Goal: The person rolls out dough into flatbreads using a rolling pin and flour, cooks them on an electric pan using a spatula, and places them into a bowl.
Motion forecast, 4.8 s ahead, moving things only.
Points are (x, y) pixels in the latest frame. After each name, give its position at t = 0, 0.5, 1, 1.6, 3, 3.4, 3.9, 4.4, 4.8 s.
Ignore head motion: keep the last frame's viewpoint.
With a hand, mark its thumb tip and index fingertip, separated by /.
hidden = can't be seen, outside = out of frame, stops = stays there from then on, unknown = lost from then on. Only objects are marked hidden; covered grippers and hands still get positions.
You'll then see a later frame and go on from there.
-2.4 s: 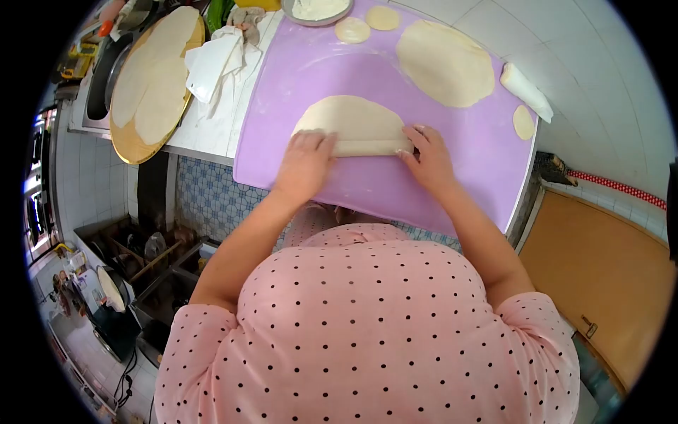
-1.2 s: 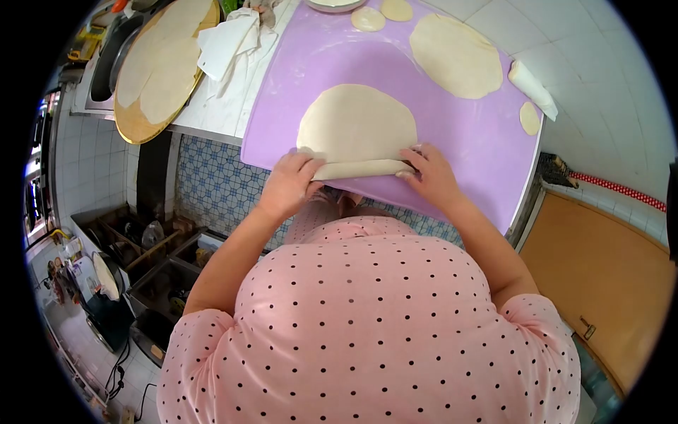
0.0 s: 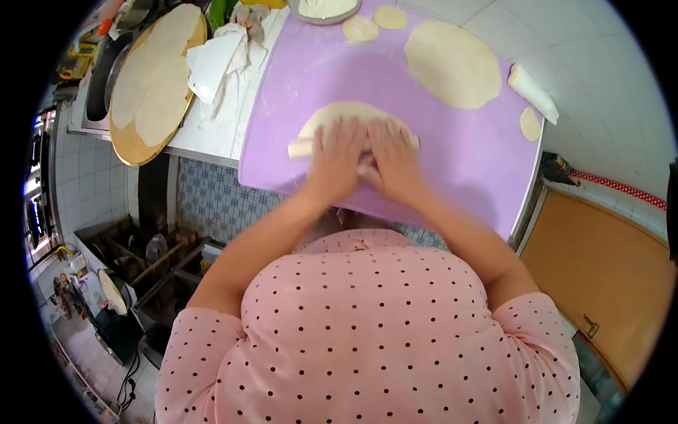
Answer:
large raw dough sheet: (352, 123) (362, 106) (357, 123) (361, 115) (351, 116) stops
wooden rolling pin: (355, 145) (363, 98) (363, 123) (367, 109) (331, 183) (249, 100) (254, 101) (378, 113) (371, 111)
left hand: (363, 164)/(361, 129) (344, 97)/(339, 63) (326, 146)/(333, 116) (364, 128)/(360, 86) (287, 179)/(296, 165) (266, 141)/(264, 140) (271, 141)/(266, 136) (343, 150)/(336, 124) (339, 153)/(334, 122)
right hand: (358, 170)/(372, 128) (381, 98)/(395, 65) (392, 154)/(398, 124) (367, 128)/(391, 90) (383, 126)/(393, 91) (382, 134)/(397, 96) (378, 114)/(395, 82) (408, 123)/(416, 119) (400, 122)/(414, 109)

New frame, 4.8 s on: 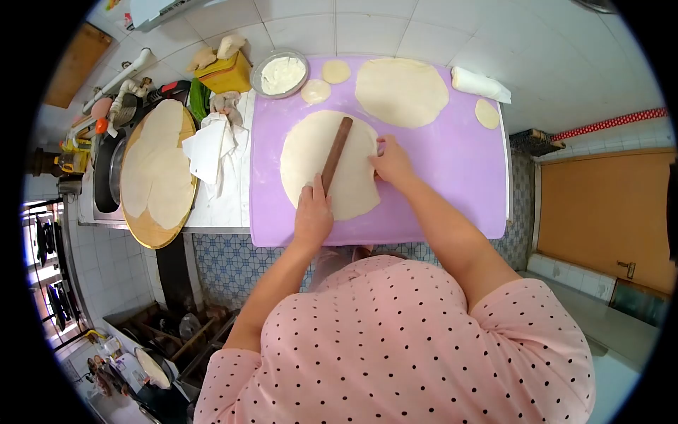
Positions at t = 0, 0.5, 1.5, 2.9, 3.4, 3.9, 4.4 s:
large raw dough sheet: (329, 165) (333, 158) (484, 171) (469, 183) hidden hidden hidden
wooden rolling pin: (335, 157) (406, 161) (510, 175) (301, 171) (294, 250) hidden hidden
left hand: (328, 198)/(316, 175) (343, 201)/(341, 190) (455, 199)/(473, 184) (305, 196)/(298, 174) (213, 350)/(194, 349) outside outside
right hand: (371, 158)/(379, 143) (378, 144)/(378, 142) (493, 203)/(500, 192) (379, 218)/(380, 181) (219, 307)/(191, 294) (218, 419)/(213, 422) outside

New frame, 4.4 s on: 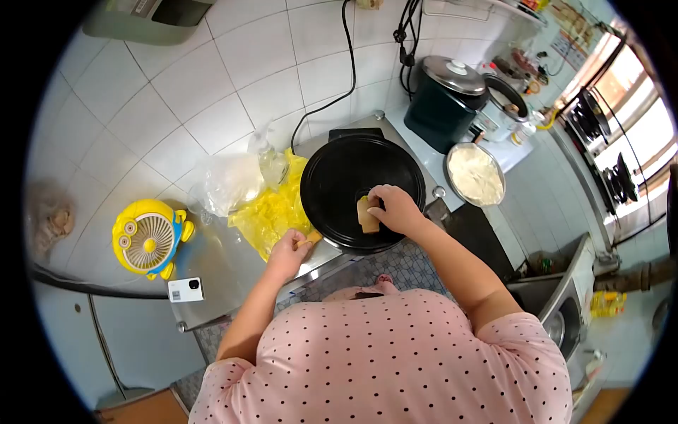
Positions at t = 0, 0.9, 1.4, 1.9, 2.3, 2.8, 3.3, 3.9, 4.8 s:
wooden spatula: (308, 240) (329, 177) (332, 134) (327, 172) (303, 213) (292, 226) (349, 232) (356, 207) (323, 225)
black electric pan lid: (361, 191) (354, 113) (343, 84) (347, 78) (354, 82) stops
cooked flatbread: hidden (369, 198) (369, 198) (369, 198) (364, 200) (356, 187) (373, 209) (373, 203) (362, 200)
left hand: (308, 243)/(302, 243) (311, 201)/(314, 208) (324, 160)/(328, 165) (318, 198)/(321, 203) (295, 226)/(288, 217) (280, 250)/(277, 237) (337, 252)/(336, 241) (350, 229)/(348, 216) (324, 252)/(296, 231)
right hand: (371, 210)/(373, 202) (360, 79)/(364, 76) (379, 25)/(374, 47) (395, 25)/(385, 38) (360, 203)/(354, 202) (353, 195)/(350, 195) (421, 176)/(422, 169) (439, 207)/(435, 202) (368, 226)/(364, 223)

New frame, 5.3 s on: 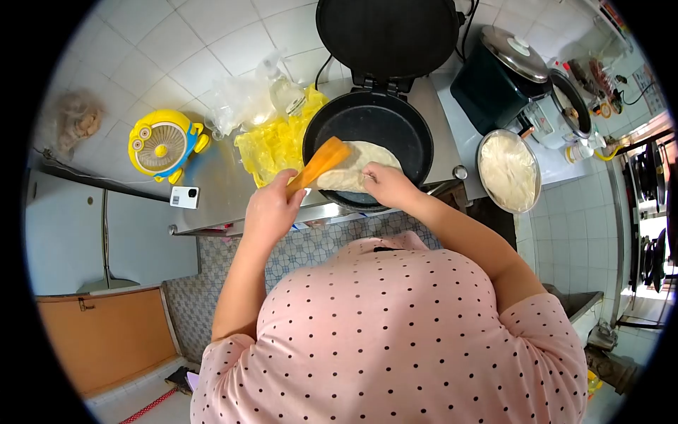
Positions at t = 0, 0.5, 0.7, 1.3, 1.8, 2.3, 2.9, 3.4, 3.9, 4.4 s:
wooden spatula: (315, 170) (337, 170) (341, 176) (355, 161) (359, 162) (349, 156) (366, 170) (368, 170) (367, 169) (348, 145)
cooked flatbread: (355, 167) (357, 172) (359, 181) (360, 177) stops
left hand: (301, 191)/(290, 174) (320, 191)/(314, 175) (326, 192)/(319, 180) (342, 181)/(336, 169) (346, 183)/(337, 170) (325, 183)/(328, 163) (348, 201)/(347, 182) (352, 200)/(348, 202) (351, 198)/(348, 199) (319, 173)/(312, 177)
right hand: (364, 181)/(366, 179) (373, 191)/(375, 175) (395, 209)/(396, 188) (418, 210)/(419, 189) (430, 215)/(431, 195) (429, 214)/(431, 195) (426, 211)/(427, 199) (433, 209)/(433, 199) (432, 211)/(432, 202) (360, 222)/(354, 200)

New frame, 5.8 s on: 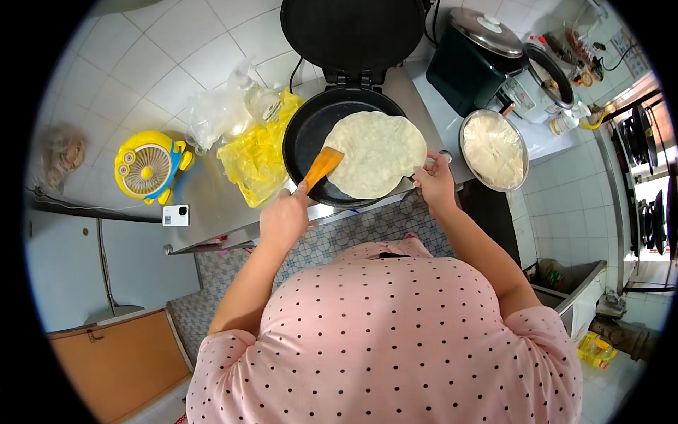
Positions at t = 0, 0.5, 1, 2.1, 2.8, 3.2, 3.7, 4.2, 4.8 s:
wooden spatula: (317, 173) (333, 171) (334, 171) (337, 164) (337, 165) (326, 156) (290, 161) (303, 157) (291, 166)
cooked flatbread: (374, 155) (371, 155) (371, 154) (370, 154) (370, 153) (369, 154) (368, 154) (367, 120) (352, 174)
left hand: (306, 202)/(302, 182) (314, 205)/(313, 181) (316, 207)/(314, 183) (320, 196)/(316, 178) (319, 200)/(315, 177) (304, 188)/(301, 170) (278, 188)/(267, 174) (285, 181)/(279, 167) (311, 209)/(314, 212)
right hand: (415, 168)/(422, 154) (414, 169)/(419, 158) (416, 160)/(414, 163) (415, 158)/(412, 161) (416, 151)/(413, 154) (412, 155)/(418, 148) (414, 157)/(422, 149) (379, 114)/(378, 104) (359, 227)/(354, 217)

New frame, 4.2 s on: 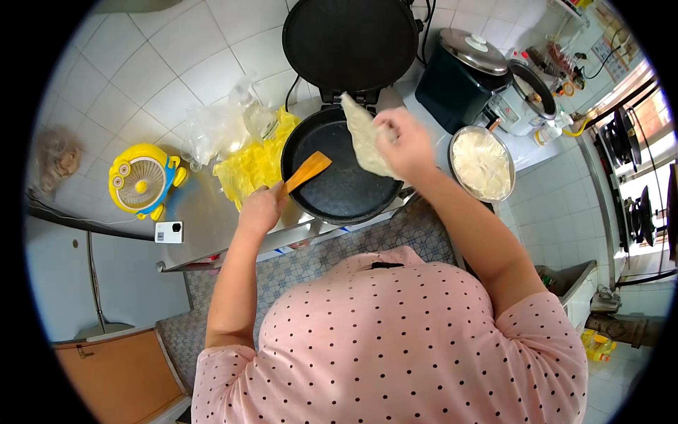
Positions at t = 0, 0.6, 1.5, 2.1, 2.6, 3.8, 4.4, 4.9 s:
wooden spatula: (301, 175) (289, 183) stops
cooked flatbread: (367, 138) (351, 190) (372, 183) (372, 183) (372, 183) (524, 125) (505, 158) (488, 168)
clear plastic wrap: (482, 163) (482, 163) (485, 163) (474, 166) (476, 163) (496, 168) (507, 164) (498, 162)
left hand: (284, 198)/(278, 183) (311, 225)/(314, 227) (500, 177)/(503, 167) (477, 188)/(463, 173) (478, 184)/(476, 168) (513, 124)/(512, 118) (497, 158)/(504, 144) (485, 170)/(480, 159)
right hand: (380, 132)/(379, 122) (360, 241)/(355, 231) (522, 162)/(516, 164) (481, 179)/(475, 161) (481, 178)/(476, 162) (528, 176)/(527, 179) (525, 180)/(532, 175) (515, 194)/(512, 181)

